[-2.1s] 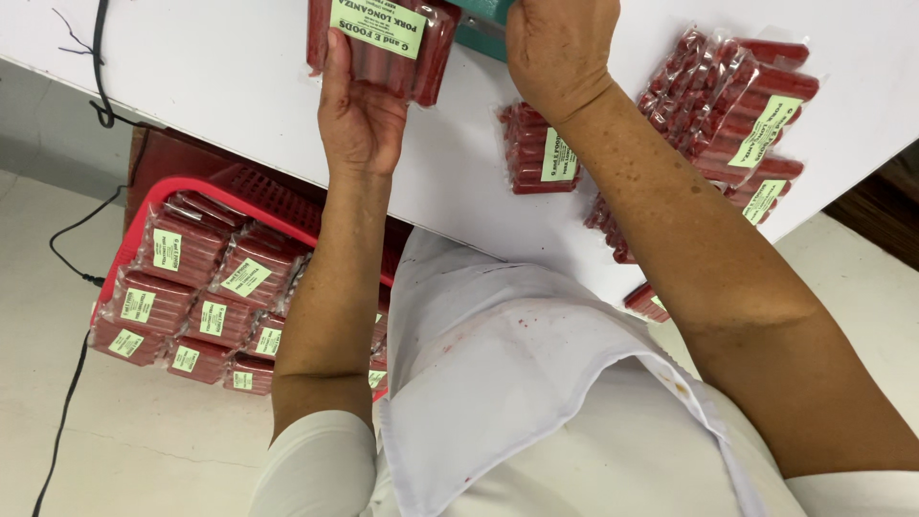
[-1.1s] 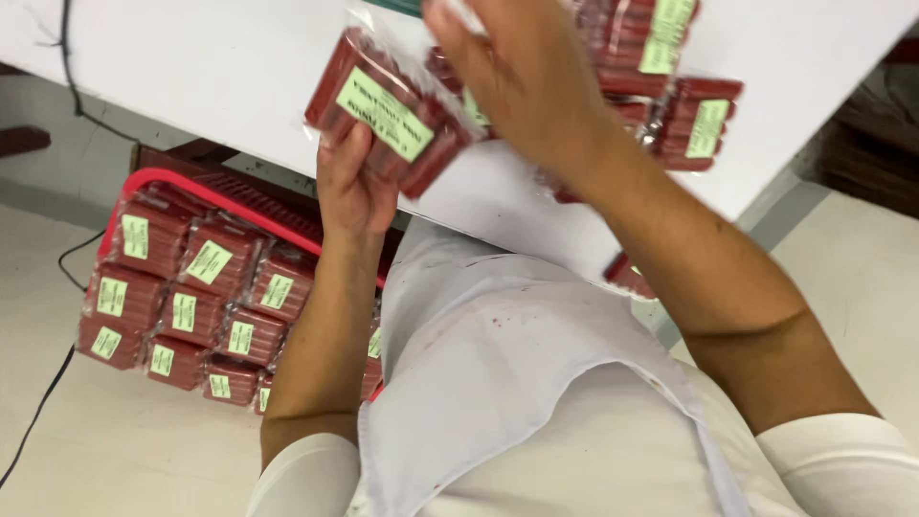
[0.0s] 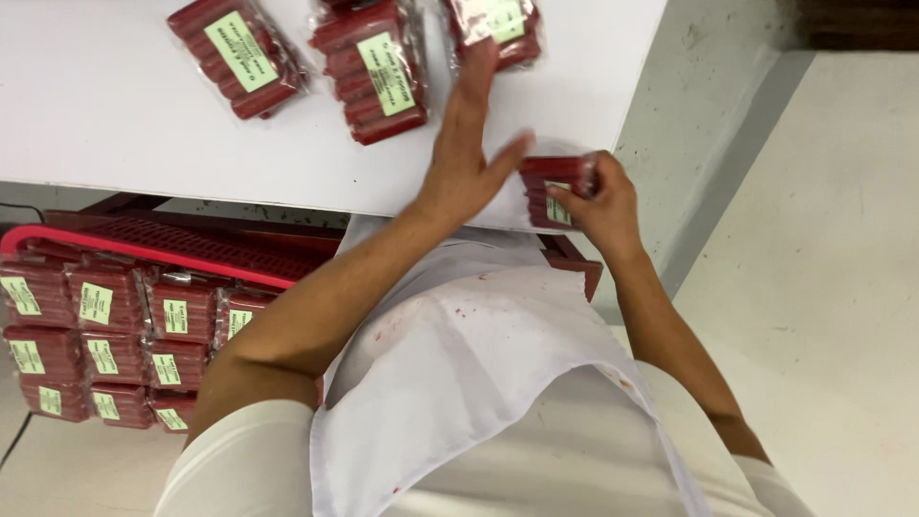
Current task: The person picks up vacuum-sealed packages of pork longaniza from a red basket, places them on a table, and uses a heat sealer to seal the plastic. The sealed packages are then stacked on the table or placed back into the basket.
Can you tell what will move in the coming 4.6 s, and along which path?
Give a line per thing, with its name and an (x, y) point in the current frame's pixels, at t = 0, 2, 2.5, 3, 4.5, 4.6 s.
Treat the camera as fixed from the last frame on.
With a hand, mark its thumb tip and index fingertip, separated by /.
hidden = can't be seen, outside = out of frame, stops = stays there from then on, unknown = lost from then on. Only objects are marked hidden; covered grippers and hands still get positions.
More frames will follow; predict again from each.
labelled pack of red longaniza: (557, 192) outside outside outside (530, 40) (517, 43)
left hand: (531, 127)/(495, 53) outside outside outside outside outside
right hand: (552, 192)/(577, 167) outside unknown

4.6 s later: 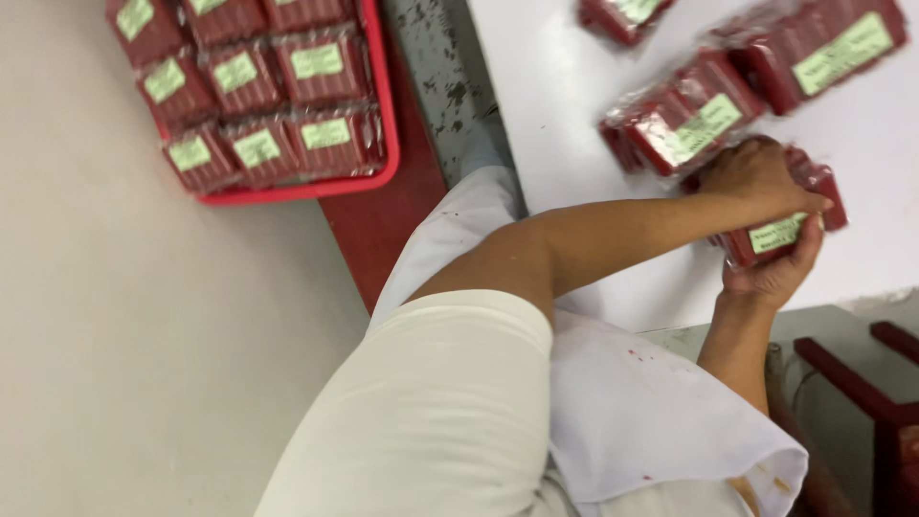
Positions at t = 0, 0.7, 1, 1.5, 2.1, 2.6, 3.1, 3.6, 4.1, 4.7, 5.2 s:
labelled pack of red longaniza: (775, 213) (759, 280) (474, 157) (244, 70) (233, 59) (237, 73) stops
labelled pack of red longaniza: hidden (677, 209) (677, 209) (677, 209) (677, 209) (713, 225) (780, 185) (665, 265) (326, 11) outside outside
left hand: (834, 213)/(785, 161) (795, 297)/(820, 223) (468, 134)/(501, 119) (217, 65)/(237, 62) (260, 68)/(187, 79) (681, 247)/(715, 192) (756, 221)/(784, 153) (677, 279)/(651, 241) (334, 11)/(324, 3) outside (618, 32)/(606, 27)
right hand: (820, 218)/(805, 180) (749, 253)/(751, 199) (543, 219)/(578, 162) (491, 191)/(500, 153) (627, 281)/(647, 263) (699, 248)/(726, 249) (779, 203)/(797, 206) (661, 280)/(682, 266) (635, 219)/(652, 192) (660, 230)/(668, 215) (788, 163)/(727, 152)

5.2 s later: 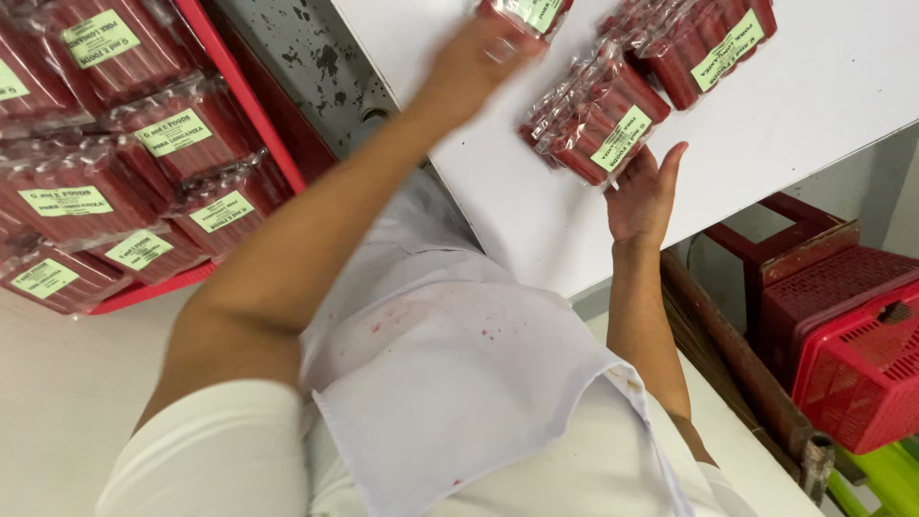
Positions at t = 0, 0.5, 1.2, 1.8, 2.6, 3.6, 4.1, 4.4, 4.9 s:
thick stack of longaniza packs: (606, 125) (610, 126) (386, 8) outside outside stops
stack of longaniza packs: (707, 43) (707, 43) (707, 43) (707, 43) (707, 43) (748, 85) (93, 145) outside outside
left hand: (519, 55)/(503, 44) (652, 142)/(603, 98) (382, 32)/outside outside outside (766, 95)/(741, 17) (26, 202)/(24, 117) outside outside
right hand: (691, 151)/(634, 129) (651, 139)/(618, 118) (421, 99)/outside outside (440, 170)/(431, 134) (797, 88)/(793, 38) (535, 154)/(535, 97) (479, 155)/(470, 103) (476, 166)/(473, 122)

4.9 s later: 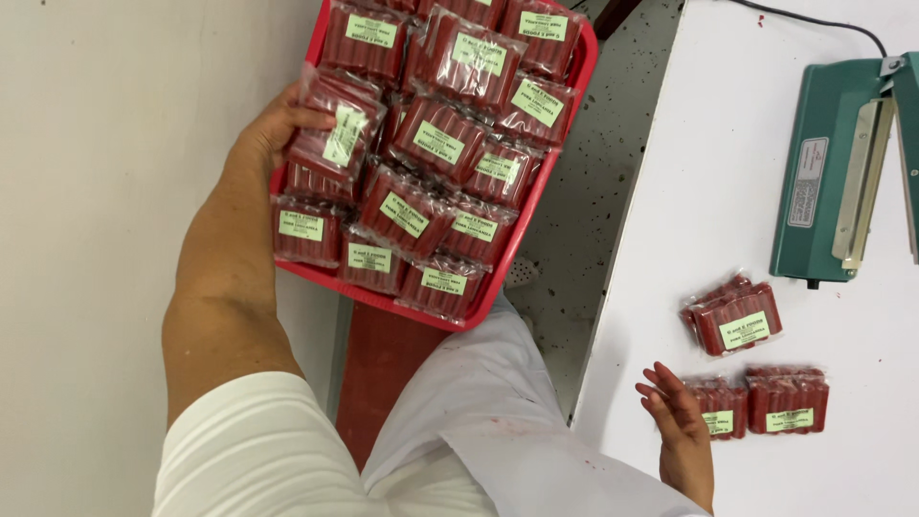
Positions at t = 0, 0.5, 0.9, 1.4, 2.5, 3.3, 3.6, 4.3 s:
stack of longaniza packs: (335, 129) (353, 132) (348, 121) stops
stack of longaniza packs: (787, 402) (787, 402) (787, 402) (799, 402) (766, 451) (720, 464) (661, 428) (297, 249)
left hand: (335, 124)/(323, 85) (355, 128)/(326, 91) (587, 266)/(602, 231) (806, 402)/(810, 374) (793, 467)/(786, 419) (747, 494)/(731, 425) (665, 443)/(679, 396) (295, 256)/(285, 227)
right hand: (652, 394)/(660, 364) (635, 409)/(642, 379) (645, 467)/(653, 449) (810, 442)/(790, 429) (757, 459)/(781, 463) (756, 501)/(747, 459) (709, 494)/(710, 455) (638, 468)/(653, 430)

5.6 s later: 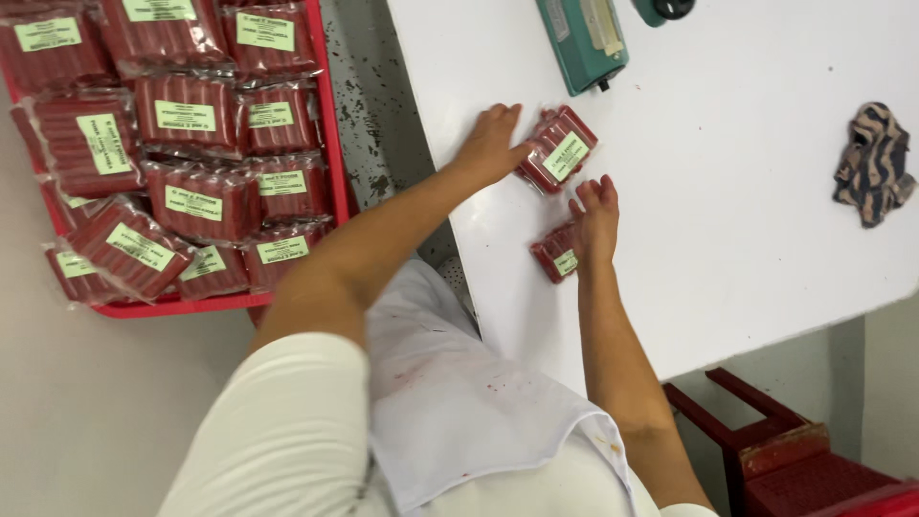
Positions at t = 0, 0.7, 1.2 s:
small stack of longaniza packs: (556, 149) (414, 164) (128, 96)
left hand: (537, 147)/(520, 108) (423, 157)/(411, 138) (119, 88)/(118, 95)
right hand: (584, 183)/(605, 178) (490, 216)/(501, 176) (532, 283)/(535, 256)

